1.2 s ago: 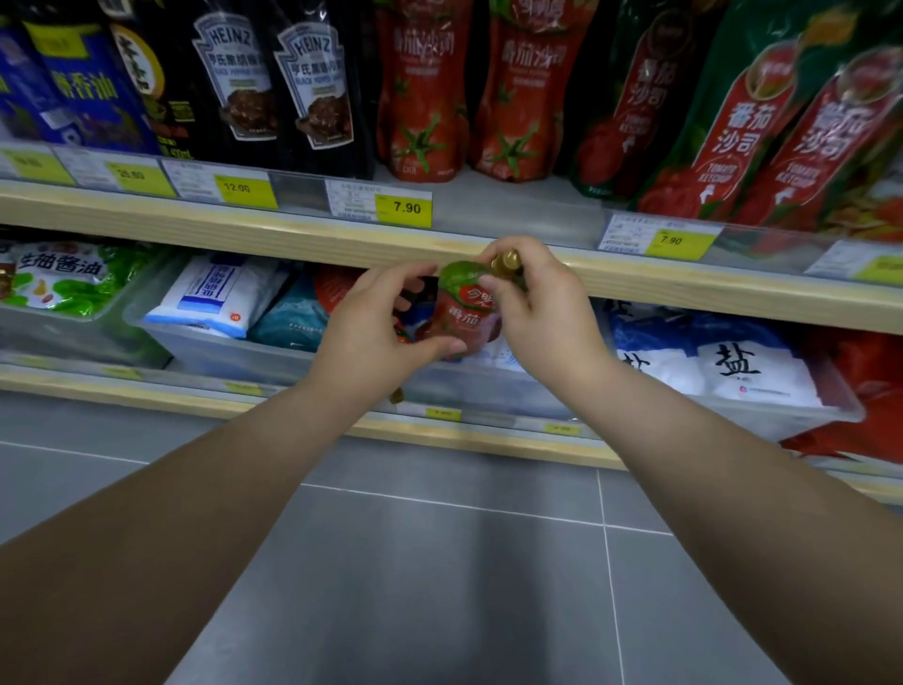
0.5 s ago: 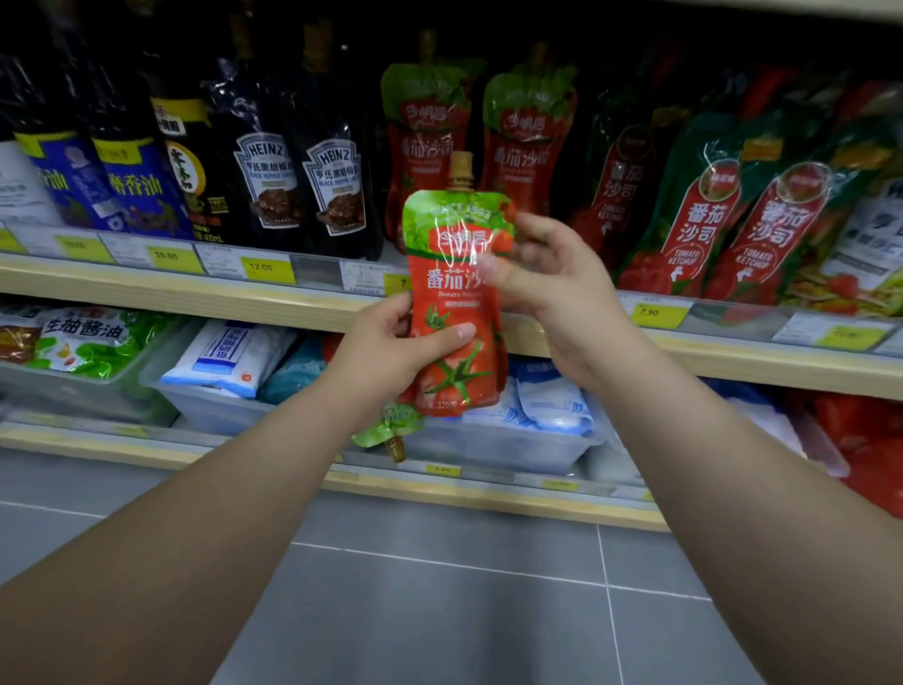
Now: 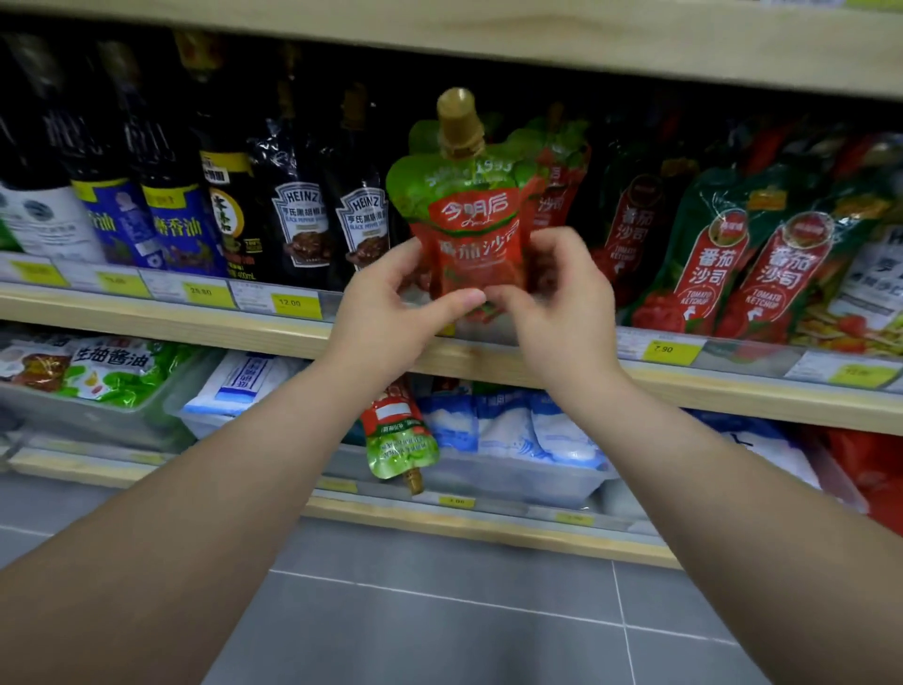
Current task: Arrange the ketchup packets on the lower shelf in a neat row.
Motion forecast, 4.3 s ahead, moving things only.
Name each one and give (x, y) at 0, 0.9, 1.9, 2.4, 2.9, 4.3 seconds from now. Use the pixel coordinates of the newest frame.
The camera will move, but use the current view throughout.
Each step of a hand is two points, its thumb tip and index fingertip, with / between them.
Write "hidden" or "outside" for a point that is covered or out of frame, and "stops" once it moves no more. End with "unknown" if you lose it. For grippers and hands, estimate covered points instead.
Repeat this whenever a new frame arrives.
red ketchup pouch with light green top: (474, 233) (441, 212) stops
red ketchup pouch with light green top: (394, 419) (394, 419) (369, 407) (407, 404) (436, 289) (542, 239)
left hand: (481, 294)/(462, 245) (385, 351)/(388, 305) (386, 448)/(368, 388) (421, 421)/(408, 385) (444, 302)/(431, 273) (469, 262)/(385, 203)
right hand: (485, 282)/(516, 244) (442, 283)/(478, 240) (387, 409)/(383, 392) (410, 299)/(414, 285) (423, 382)/(489, 262) (528, 287)/(563, 252)

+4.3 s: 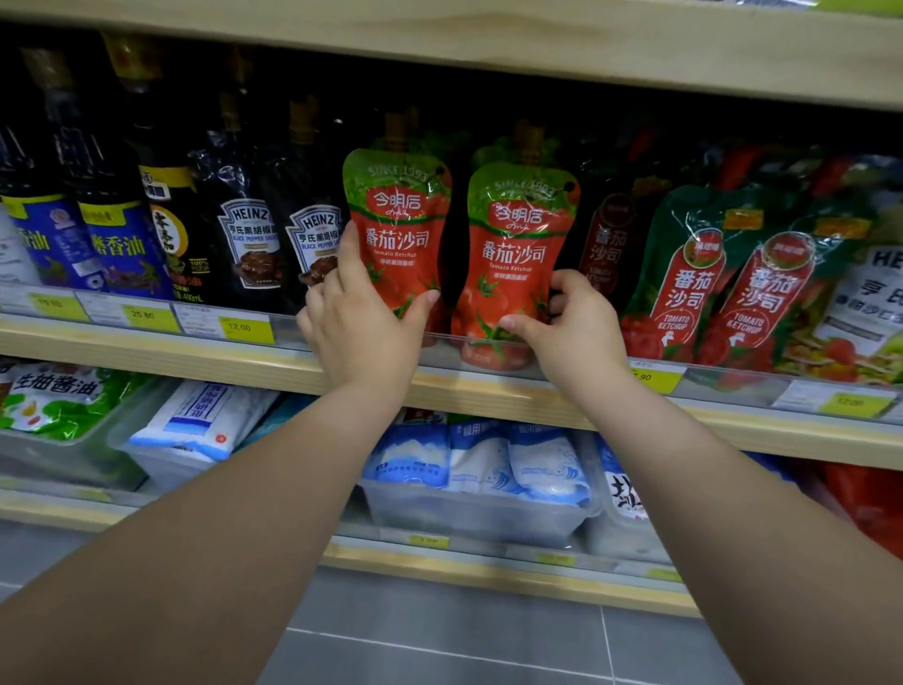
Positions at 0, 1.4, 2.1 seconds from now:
red ketchup pouch with light green top: (398, 233) (431, 248) (431, 248)
dark green ketchup pouch with red cap: (689, 275) (665, 272) (613, 270)
dark green ketchup pouch with red cap: (772, 287) (762, 283) (745, 288)
left hand: (433, 285)/(342, 222) (702, 337)/(666, 219) (637, 327)/(609, 213)
right hand: (497, 311)/(535, 275) (722, 325)/(870, 253) (718, 337)/(851, 243)

